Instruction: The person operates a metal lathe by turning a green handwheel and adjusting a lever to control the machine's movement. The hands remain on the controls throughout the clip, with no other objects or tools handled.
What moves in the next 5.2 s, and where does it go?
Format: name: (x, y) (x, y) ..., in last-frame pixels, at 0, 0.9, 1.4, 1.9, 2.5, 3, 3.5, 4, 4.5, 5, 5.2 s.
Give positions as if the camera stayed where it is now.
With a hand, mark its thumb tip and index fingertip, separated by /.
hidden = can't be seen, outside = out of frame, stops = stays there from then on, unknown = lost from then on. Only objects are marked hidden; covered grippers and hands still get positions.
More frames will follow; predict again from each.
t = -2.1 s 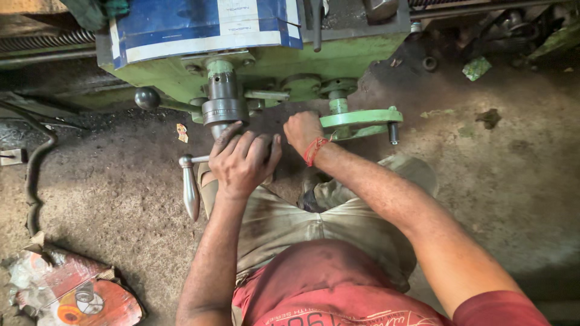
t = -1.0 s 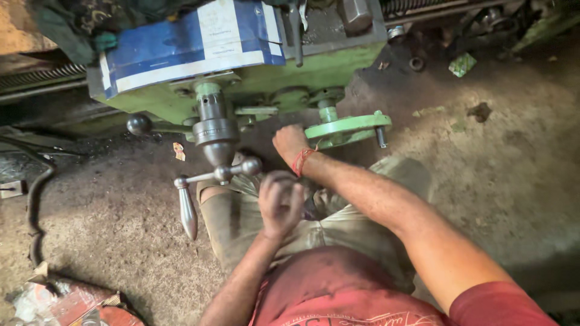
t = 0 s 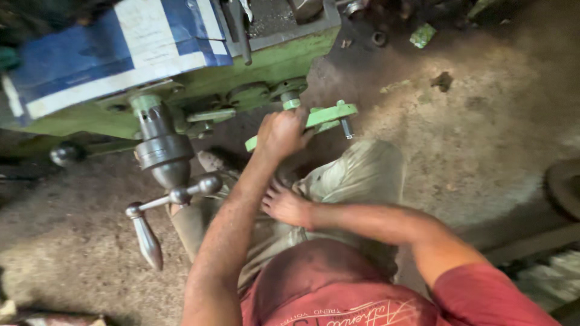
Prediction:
green handwheel: (306, 122) (305, 128) (299, 127) (294, 127) (297, 127) (298, 129) (296, 127) (298, 128) (292, 131) stops
left hand: (312, 131)/(300, 118) (287, 135)/(277, 127) (275, 140)/(266, 133) (275, 139)/(263, 134) (276, 136)/(264, 134) (275, 138)/(263, 135) (275, 135)/(263, 135) (275, 136)/(262, 135) (274, 133)/(265, 131) (273, 135)/(261, 137) (272, 136)/(261, 137)
right hand: (268, 199)/(270, 195) (287, 141)/(303, 122) (278, 144)/(299, 124) (271, 148)/(292, 122) (270, 146)/(292, 120) (270, 148)/(292, 123) (268, 147)/(288, 118) (267, 147)/(286, 118) (263, 151)/(286, 126) stops

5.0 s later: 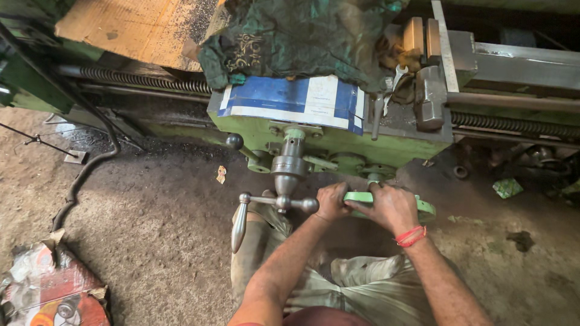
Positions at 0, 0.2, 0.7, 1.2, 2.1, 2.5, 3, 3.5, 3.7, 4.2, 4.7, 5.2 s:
left hand: (355, 197)/(344, 194) (354, 197)/(345, 194) (351, 207)/(345, 193) (355, 206)/(348, 190) (346, 195)/(340, 186) (339, 200)/(335, 192) (343, 201)/(336, 196) stops
right hand: (349, 204)/(374, 194) (348, 202)/(373, 193) (354, 206)/(373, 189) (363, 205)/(373, 185) (347, 206)/(371, 197) (345, 205)/(363, 194) (347, 203)/(369, 200) (338, 206)/(366, 204) (338, 205)/(362, 201) (338, 206)/(359, 198) (337, 205)/(361, 199) (347, 209)/(358, 195)

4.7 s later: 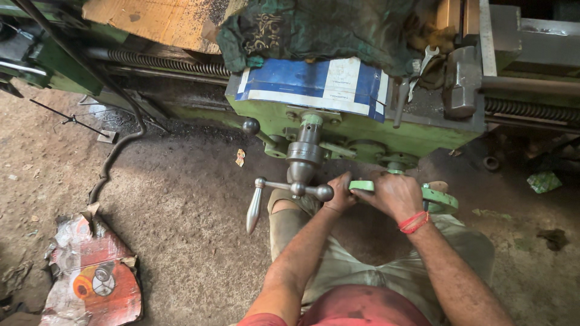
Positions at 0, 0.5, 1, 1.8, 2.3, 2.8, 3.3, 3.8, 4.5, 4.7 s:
right hand: (354, 192)/(379, 187) (365, 197)/(376, 182) (364, 192)/(383, 186) (376, 194)/(393, 179) (396, 197)/(416, 184) (394, 196)/(413, 184) (392, 196)/(410, 185) (390, 196)/(408, 182) (387, 195)/(406, 177) (387, 195)/(406, 177)

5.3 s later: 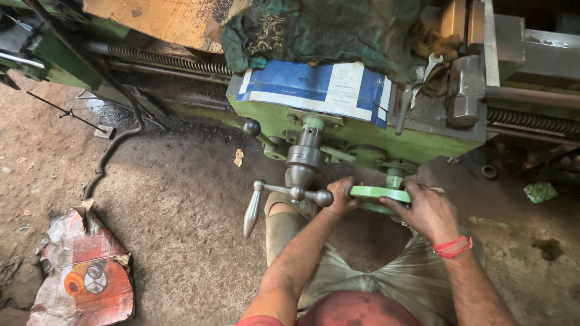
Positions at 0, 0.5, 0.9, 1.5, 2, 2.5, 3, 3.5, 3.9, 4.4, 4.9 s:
right hand: (384, 201)/(405, 187) (382, 201)/(405, 190) (381, 201)/(404, 191) (380, 201)/(403, 190) (378, 201)/(400, 189) (376, 201)/(399, 191) (375, 200)/(400, 192) (373, 199)/(398, 190) stops

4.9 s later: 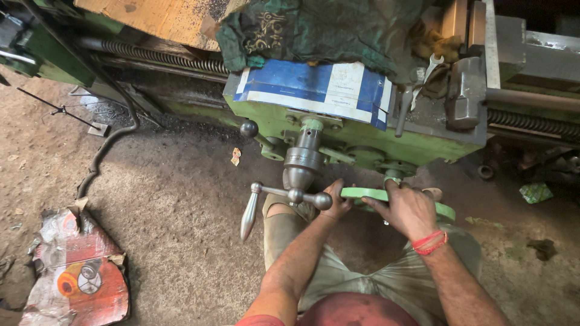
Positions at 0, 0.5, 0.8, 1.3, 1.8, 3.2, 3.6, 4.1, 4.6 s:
green handwheel: (393, 198) (393, 198) (394, 197) (393, 197) (393, 196) (388, 199) (385, 199) (382, 193) (379, 192)
left hand: (355, 187)/(343, 190) (355, 186)/(343, 190) (355, 186)/(343, 190) (354, 186)/(343, 190) (352, 191)/(343, 188) (384, 218)/(345, 181) (378, 214)/(342, 184) (376, 213)/(348, 187) (370, 210)/(345, 185)
right hand: (366, 200)/(391, 192) (364, 200)/(389, 191) (363, 200)/(388, 193) (362, 199)/(388, 193) (360, 198)/(385, 190) (390, 206)/(398, 190) (385, 203)/(394, 190) (373, 188)/(387, 181) (379, 193)/(393, 184)

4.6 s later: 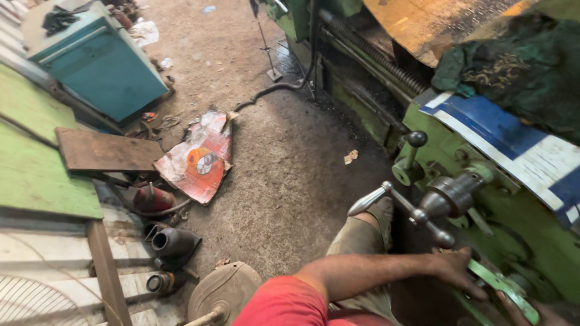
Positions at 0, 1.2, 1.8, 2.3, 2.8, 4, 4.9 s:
green handwheel: (503, 292) (530, 309) (528, 309) (527, 307) (524, 306) (510, 290) (527, 303)
left hand: (481, 298)/(463, 256) (479, 296)/(463, 244) (475, 295)/(463, 244) (475, 293)/(463, 242) (473, 294)/(462, 244) (480, 295)/(487, 284) (479, 293)/(476, 251)
right hand: (502, 293)/(527, 300) (519, 294)/(552, 306) (515, 292)/(552, 302) (508, 288)/(544, 296) (507, 287)/(542, 296) (496, 289)/(529, 310) (499, 280)/(535, 295)

